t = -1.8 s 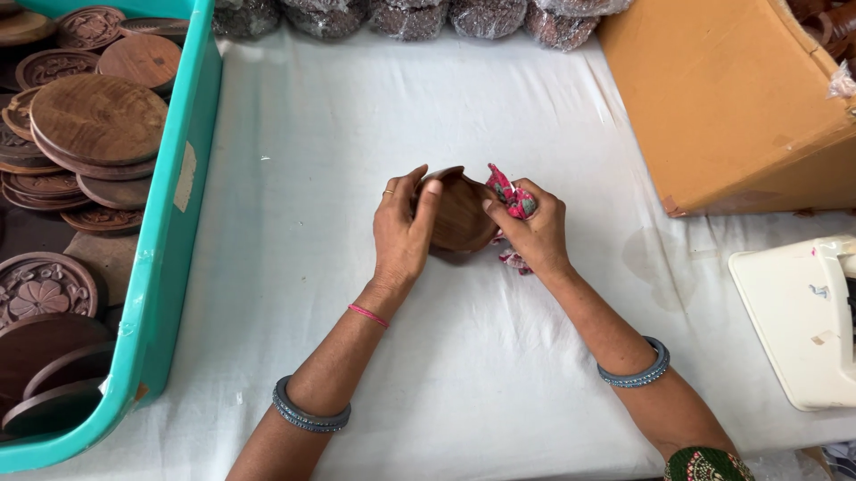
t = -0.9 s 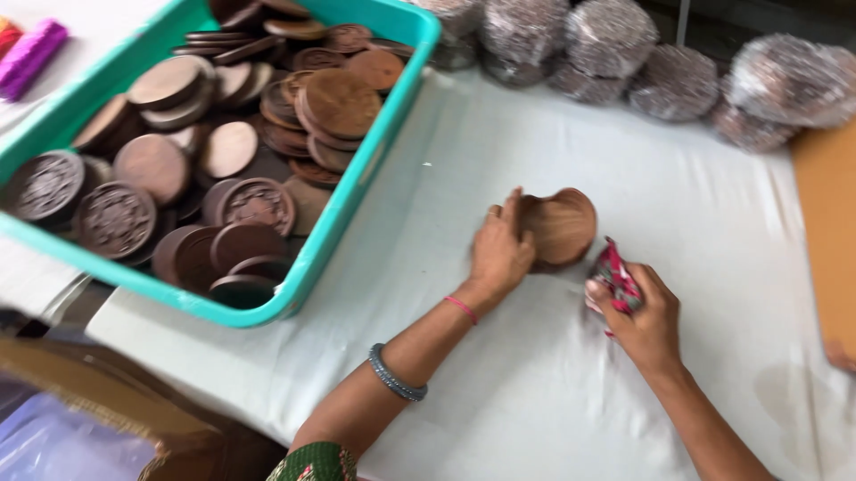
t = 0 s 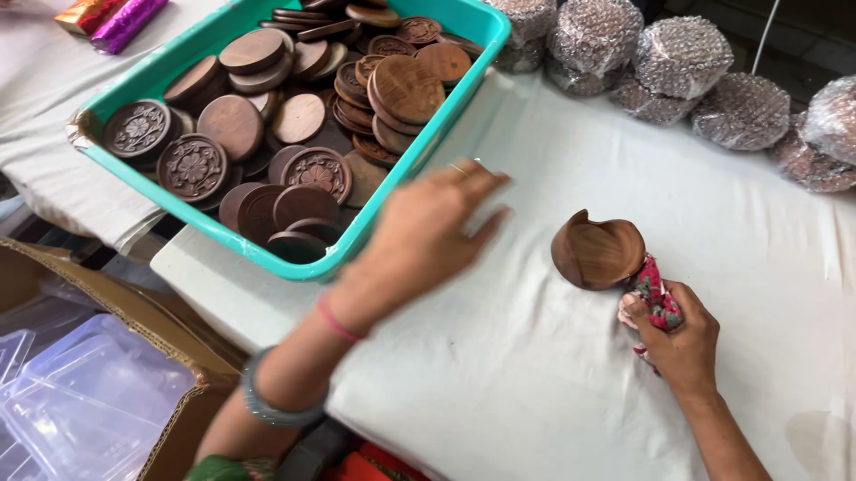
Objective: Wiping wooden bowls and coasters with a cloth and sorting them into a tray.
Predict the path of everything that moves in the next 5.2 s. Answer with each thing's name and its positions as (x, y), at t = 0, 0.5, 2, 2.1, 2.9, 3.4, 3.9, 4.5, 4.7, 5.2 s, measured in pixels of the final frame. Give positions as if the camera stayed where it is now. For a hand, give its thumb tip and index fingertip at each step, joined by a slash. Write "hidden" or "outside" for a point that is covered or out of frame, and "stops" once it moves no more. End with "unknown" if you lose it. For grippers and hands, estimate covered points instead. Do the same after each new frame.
pink patterned cloth: (653, 299) (654, 300) (742, 318) (749, 323) (624, 293) (624, 301) (638, 297) (636, 298) (603, 318) (628, 302)
carved round wooden coaster: (317, 176) (324, 173) (596, 287) (598, 278) (605, 283) (608, 287) (610, 292) (610, 290) (607, 282) (607, 292)
left hand: (505, 214)/(507, 179) (355, 191)/(326, 131) (605, 259)/(600, 273) (601, 252)/(595, 264) (604, 241)/(639, 247) (615, 245)/(645, 255) (619, 245)/(646, 249) (624, 246)/(652, 253) (606, 236)/(640, 246) (622, 250)/(646, 253)
right hand: (627, 299)/(643, 294) (629, 298)/(645, 294) (720, 296)/(747, 283) (726, 300)/(751, 286) (614, 303)/(632, 259) (615, 313)/(624, 273) (625, 305)/(637, 266) (621, 306)/(633, 269) (593, 324)/(596, 288) (611, 307)/(624, 274)

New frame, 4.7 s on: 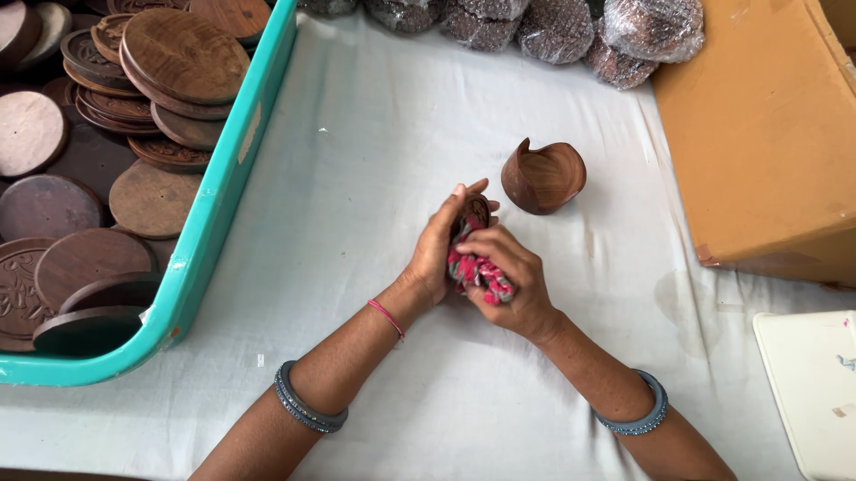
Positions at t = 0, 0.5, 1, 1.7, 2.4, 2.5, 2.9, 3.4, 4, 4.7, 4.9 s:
pink patterned cloth: (477, 270) (494, 247) (501, 242) (482, 261) (484, 252) (501, 237) (510, 222) (498, 254) (502, 235) (476, 258) (502, 233)
left hand: (458, 187)/(488, 186) (476, 198)/(495, 190) (477, 197)/(497, 189) (467, 193)/(491, 189) (466, 195)/(499, 200) (478, 201)/(498, 202) (453, 188)/(460, 177) (471, 206)/(496, 205) (461, 199)/(490, 185) (444, 188)/(477, 173) (454, 198)/(484, 186)
right hand: (470, 277)/(463, 243) (481, 256)/(484, 221) (488, 249)/(491, 215) (471, 269)/(469, 238) (478, 254)/(475, 226) (489, 239)/(488, 211) (487, 227)/(499, 196) (478, 257)/(495, 222) (481, 239)/(489, 207) (467, 257)/(472, 222) (482, 239)/(488, 208)

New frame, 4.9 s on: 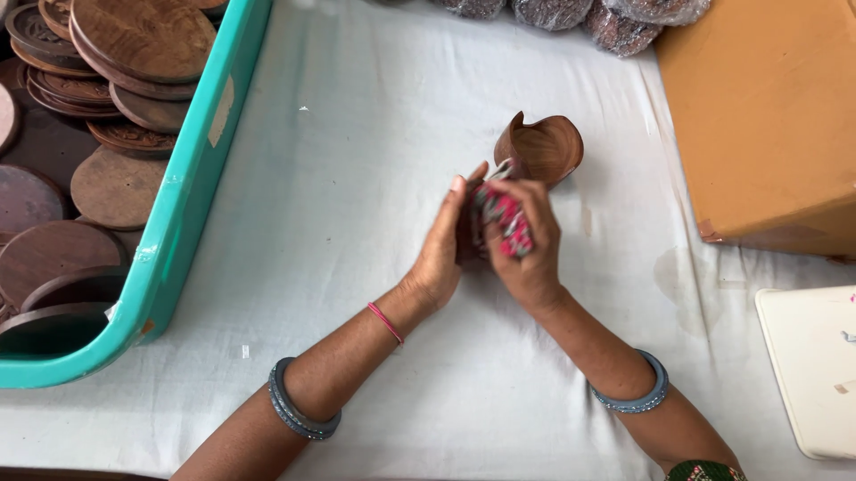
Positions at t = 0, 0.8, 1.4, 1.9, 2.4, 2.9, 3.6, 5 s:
pink patterned cloth: (503, 216) (529, 202) (530, 216) (515, 223) (490, 247) (499, 238) (495, 232) (505, 223)
carved round wooden coaster: (469, 223) (476, 204) (471, 208) (461, 200) (467, 231) (472, 230) (467, 226) (466, 202)
left hand: (452, 179)/(484, 166) (490, 188)/(484, 194) (492, 196)/(482, 169) (437, 175)/(445, 165) (463, 185)/(497, 176) (463, 190)/(498, 191) (451, 186)/(484, 183) (468, 191)/(468, 172)
right hand: (482, 222)/(489, 189) (513, 197)/(510, 182) (512, 218)/(516, 193) (491, 222)/(507, 191) (474, 246)/(483, 210) (480, 236)/(486, 203) (483, 239)/(485, 203) (483, 224)/(485, 206)

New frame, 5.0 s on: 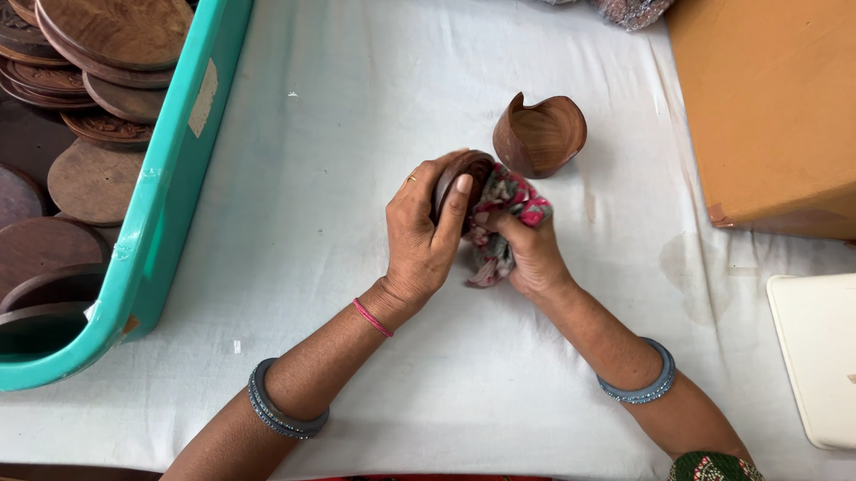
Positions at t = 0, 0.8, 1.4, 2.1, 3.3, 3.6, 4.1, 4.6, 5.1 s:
pink patterned cloth: (506, 211) (509, 204) (532, 191) (463, 244) (469, 251) (464, 244) (450, 237) (447, 238) (443, 240)
carved round wooden coaster: (463, 190) (456, 190) (475, 176) (450, 156) (537, 144) stops
left hand: (466, 178)/(465, 158) (452, 169)/(456, 171) (467, 176)/(472, 186) (446, 155)/(429, 127) (538, 138)/(527, 124) (464, 202)/(461, 173) outside outside outside
right hand: (483, 213)/(485, 194) (482, 212)/(483, 189) (503, 196)/(515, 169) (447, 270)/(443, 224) (456, 266)/(454, 240) (455, 270)/(446, 224) (439, 259)/(434, 218) (433, 259)/(431, 220) (430, 261)/(427, 221)

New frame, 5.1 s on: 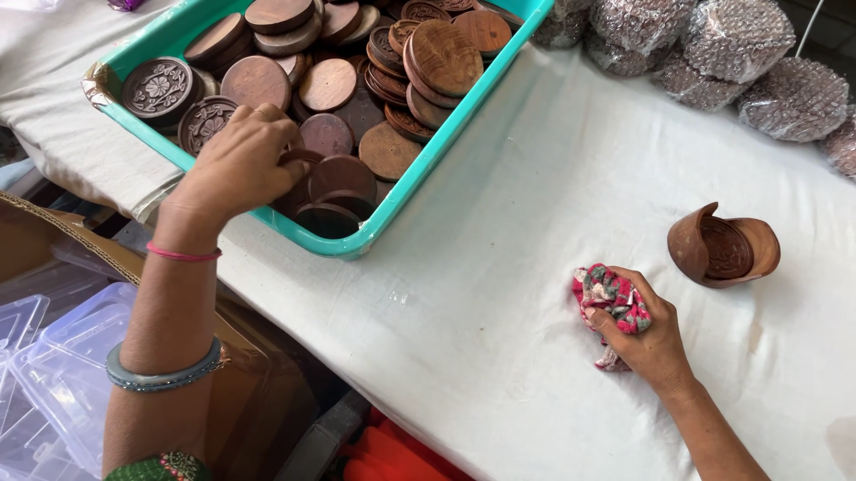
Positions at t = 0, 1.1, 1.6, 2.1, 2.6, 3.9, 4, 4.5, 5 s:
pink patterned cloth: (610, 299) (668, 294) (664, 290) (625, 286) (627, 292) (651, 283) (650, 282) (645, 289) (616, 301)
carved round wooden coaster: (296, 179) (609, 242) (631, 270) (624, 274) (617, 261) (624, 271) (624, 273) (619, 266) (620, 264)
left hand: (303, 168)/(290, 151) (616, 220)/(601, 213) (642, 224)/(667, 236) (613, 215)/(666, 242) (605, 204)/(655, 227) (625, 217)/(668, 239) (634, 221)/(677, 244) (615, 208)/(662, 229) (610, 208)/(658, 230)
right hand: (590, 312)/(601, 278) (641, 291)/(666, 265) (640, 295)/(674, 261) (617, 310)/(625, 257) (609, 311)/(613, 270) (629, 297)/(636, 262) (627, 296)/(638, 258) (621, 301)/(628, 273) (595, 315)/(599, 286)

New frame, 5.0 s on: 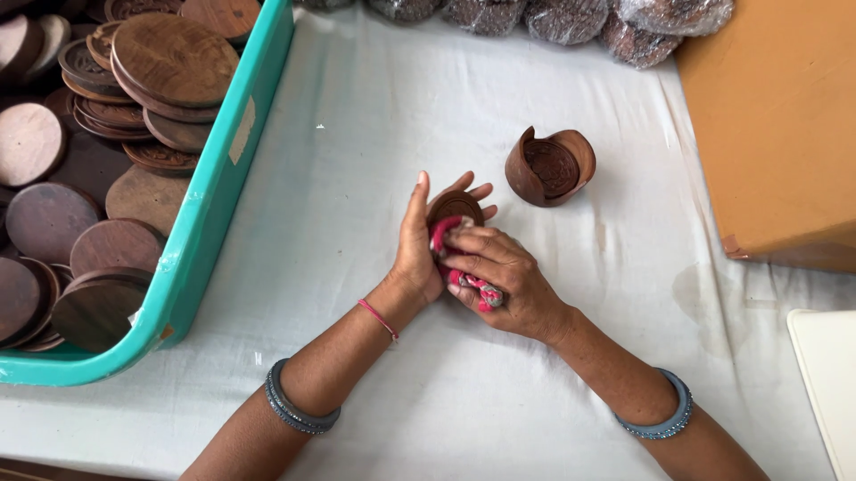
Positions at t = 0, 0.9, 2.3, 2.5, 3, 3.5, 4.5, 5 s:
pink patterned cloth: (463, 265) (491, 239) (471, 272) (477, 267) (504, 262) (528, 219) (488, 230) (491, 226)
carved round wooden coaster: (455, 224) (465, 236) (459, 234) (462, 234) (472, 235) (475, 225) (464, 226) (465, 228)
left hand: (421, 176)/(475, 176) (447, 182)/(495, 188) (436, 185)/(487, 192) (442, 187)/(493, 197) (454, 194)/(486, 221) (465, 196)/(472, 208) (430, 184)/(488, 185) (433, 183)/(490, 183)
right hand: (451, 285)/(443, 258) (469, 253)/(469, 226) (441, 293)/(455, 272) (444, 286)/(460, 264) (478, 261)/(486, 237) (507, 226)/(527, 188) (480, 245)/(470, 207) (480, 241)/(480, 196)

